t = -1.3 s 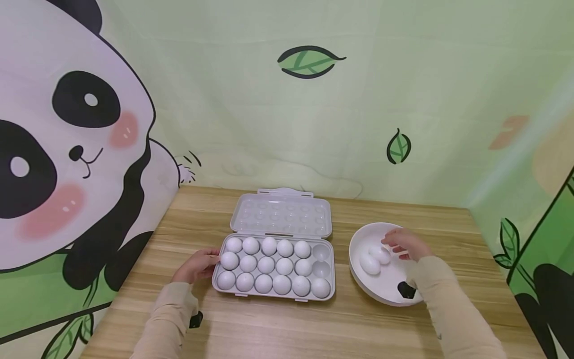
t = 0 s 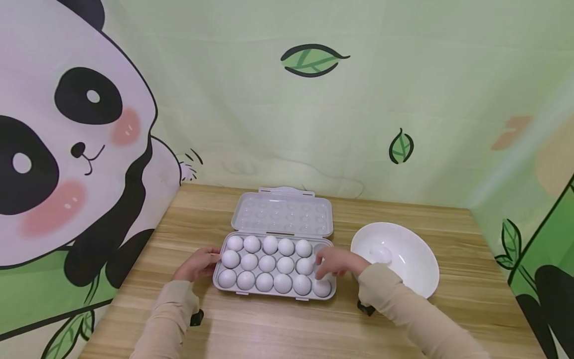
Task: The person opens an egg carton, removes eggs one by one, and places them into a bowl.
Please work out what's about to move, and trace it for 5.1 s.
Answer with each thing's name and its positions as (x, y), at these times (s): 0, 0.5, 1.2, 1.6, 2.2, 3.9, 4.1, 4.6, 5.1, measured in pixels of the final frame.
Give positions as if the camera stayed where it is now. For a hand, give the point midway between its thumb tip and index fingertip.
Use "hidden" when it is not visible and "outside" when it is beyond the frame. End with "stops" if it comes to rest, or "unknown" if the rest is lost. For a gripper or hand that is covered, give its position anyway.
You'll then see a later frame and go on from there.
white egg: (322, 287) (322, 287) (322, 289) (322, 287) (318, 275) (380, 238) (385, 240) (396, 246) (399, 250)
right hand: (312, 265) (312, 275) (310, 278) (312, 275) (310, 263) (366, 228) (370, 230) (376, 238) (381, 242)

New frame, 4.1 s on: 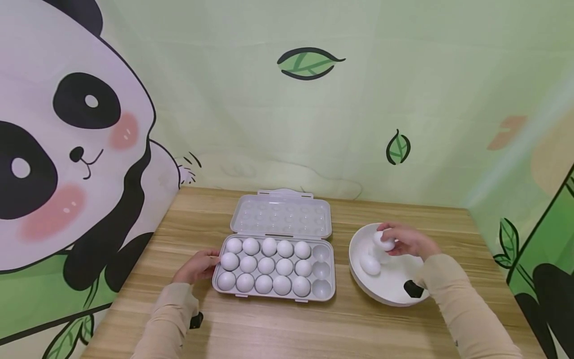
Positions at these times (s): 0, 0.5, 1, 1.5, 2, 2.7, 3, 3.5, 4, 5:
white egg: (384, 240) (394, 246) (398, 250) (397, 254) (395, 256) stops
right hand: (368, 231) (374, 238) (380, 243) (379, 244) (378, 245) (374, 244) (374, 245) (375, 246) (367, 231) (299, 255)

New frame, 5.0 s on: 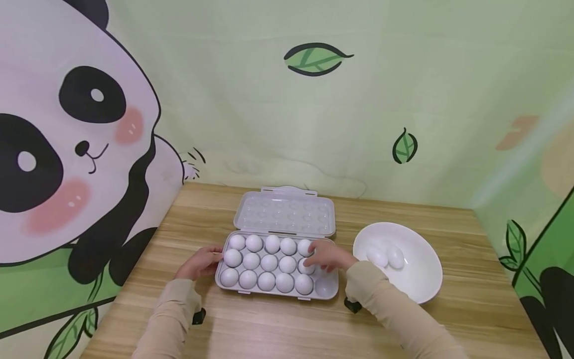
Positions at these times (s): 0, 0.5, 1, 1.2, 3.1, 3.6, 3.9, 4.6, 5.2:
white egg: (306, 266) (306, 265) (305, 265) (305, 265) (367, 223) (394, 235) (401, 240) (407, 249) (409, 255)
right hand: (302, 254) (299, 260) (298, 260) (298, 260) (355, 217) (377, 228) (383, 231) (393, 239) (396, 247)

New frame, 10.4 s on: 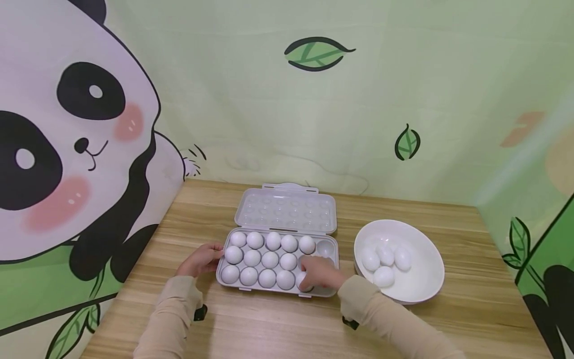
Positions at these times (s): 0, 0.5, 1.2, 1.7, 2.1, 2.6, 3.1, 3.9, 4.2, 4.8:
white egg: (305, 282) (305, 281) (307, 268) (317, 245) (337, 232) (367, 227) (396, 230) (411, 245) (413, 251) (414, 254)
right hand: (299, 273) (299, 273) (303, 259) (312, 236) (328, 224) (355, 220) (378, 224) (395, 239) (398, 243) (399, 244)

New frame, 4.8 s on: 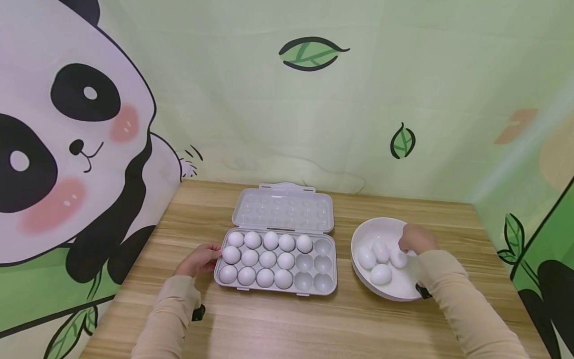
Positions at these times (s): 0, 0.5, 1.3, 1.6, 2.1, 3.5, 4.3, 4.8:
right hand: (395, 242) (393, 243) (386, 245) (386, 245) (384, 245) (333, 225) (299, 237) (297, 236)

